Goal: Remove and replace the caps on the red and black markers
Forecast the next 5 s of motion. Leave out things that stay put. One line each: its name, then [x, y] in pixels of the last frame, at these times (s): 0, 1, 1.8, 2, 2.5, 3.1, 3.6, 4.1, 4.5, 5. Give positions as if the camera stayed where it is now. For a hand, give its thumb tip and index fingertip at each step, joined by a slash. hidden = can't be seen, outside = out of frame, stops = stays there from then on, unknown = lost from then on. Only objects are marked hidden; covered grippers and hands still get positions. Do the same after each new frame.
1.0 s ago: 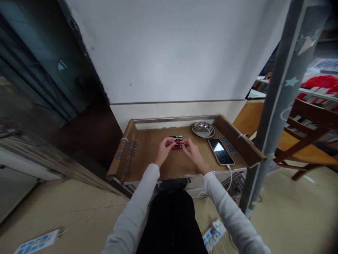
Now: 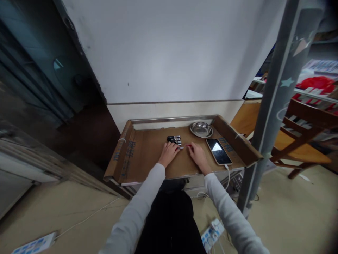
red marker: [176, 147] [156, 140] stops
black marker: [174, 145] [174, 145] [175, 146] [175, 146] [175, 143] [174, 147] [158, 144] [155, 144] stops
left hand: [180, 150]/[180, 147] [159, 141]/[160, 138] [173, 149]/[174, 148] [175, 149]/[177, 147] [177, 147]/[180, 142] [178, 149]/[178, 146] [163, 144]/[163, 141] [160, 144]/[161, 140] [170, 145]/[172, 142] [175, 148]/[175, 147]
right hand: [190, 147]/[188, 147] [183, 149]/[179, 146] [179, 149]/[178, 148] [178, 150]/[177, 149] [183, 147]/[182, 147] stops

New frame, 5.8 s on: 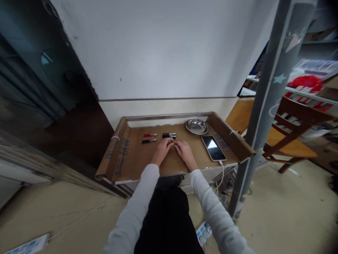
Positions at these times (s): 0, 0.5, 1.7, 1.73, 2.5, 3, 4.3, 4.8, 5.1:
black marker: [171, 143] [170, 143] [165, 142] [165, 143] [170, 141] [169, 142] [171, 143] [153, 143] [149, 142]
left hand: [171, 143]/[173, 139] [172, 145]/[173, 143] [161, 142]/[163, 141] [161, 144]/[162, 143] [171, 143]/[172, 142] [170, 142]/[171, 140] [173, 145]/[173, 140] [157, 144]/[159, 142] [158, 145]/[161, 141]
right hand: [175, 145]/[173, 143] [182, 142]/[181, 142] [171, 150]/[167, 148] [171, 150]/[167, 148] [176, 143]/[175, 142] [176, 145]/[174, 143] [176, 146]/[172, 142] [179, 144]/[177, 139] [178, 144]/[175, 138]

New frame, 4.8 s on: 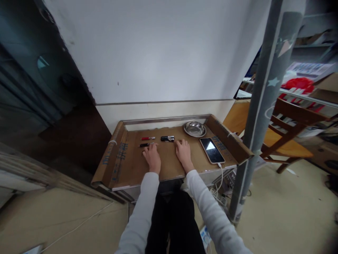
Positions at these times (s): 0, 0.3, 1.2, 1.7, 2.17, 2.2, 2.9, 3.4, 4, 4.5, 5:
black marker: [167, 140] [167, 140] [167, 140] [168, 143] [170, 143] [170, 143] [168, 146] [154, 148] [149, 148] stops
left hand: [156, 148]/[158, 146] [157, 149]/[160, 144] [168, 145]/[168, 142] [170, 146]/[170, 145] [171, 147]/[172, 146] [171, 146]/[173, 146] [173, 149]/[173, 146] [160, 149]/[160, 146] [167, 145]/[168, 142] [170, 143]/[170, 143] [171, 142]/[172, 142]

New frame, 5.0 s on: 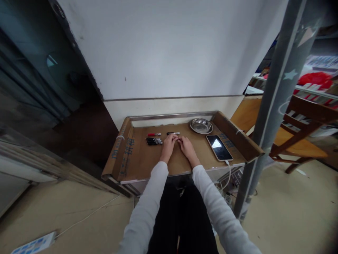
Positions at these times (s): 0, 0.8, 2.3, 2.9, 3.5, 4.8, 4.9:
black marker: [173, 133] [175, 144] [157, 145] [170, 145] [175, 139] [175, 136] [175, 135]
left hand: [176, 138]/[177, 138] [180, 144]/[179, 142] [160, 147]/[160, 143] [171, 145]/[169, 141] [176, 139]/[175, 134] [172, 139]/[173, 137] [171, 140]/[172, 136]
right hand: [179, 141]/[177, 140] [187, 143]/[186, 143] [183, 144]/[183, 142] [175, 141]/[172, 143] [176, 141]/[176, 142] [176, 143]/[174, 141] [175, 145]/[172, 142]

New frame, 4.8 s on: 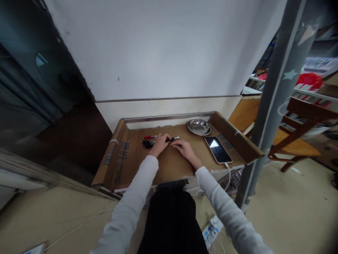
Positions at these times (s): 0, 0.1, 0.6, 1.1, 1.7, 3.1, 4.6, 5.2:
black marker: [148, 145] [148, 145] [148, 145] [148, 145] [148, 145] [148, 145] [170, 147] [171, 145]
black marker: [149, 147] [149, 147] [149, 147] [154, 145] [168, 149] [173, 143] stops
left hand: [170, 142]/[171, 139] [169, 142]/[170, 139] [174, 144]/[174, 144] [157, 145]/[158, 142] [170, 151]/[170, 148] [169, 147]/[173, 143] [172, 150]/[168, 143] [167, 143]/[165, 138]

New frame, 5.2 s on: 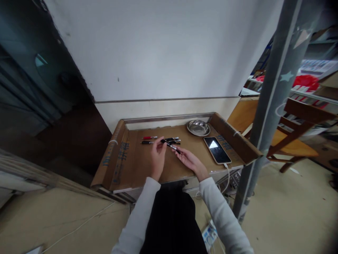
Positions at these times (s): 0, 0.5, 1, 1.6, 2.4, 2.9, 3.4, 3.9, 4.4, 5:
black marker: [148, 143] [148, 143] [148, 143] [148, 143] [148, 143] [148, 143] [152, 146] [173, 149] [175, 146] [173, 145]
left hand: [166, 144]/[163, 138] [171, 151]/[171, 149] [175, 151]/[176, 148] [172, 151]/[174, 150] [170, 145]/[170, 145] [165, 144]/[166, 143] [156, 147]/[155, 146] [177, 151]/[176, 148] [174, 148]/[176, 141] [171, 147]/[170, 139]

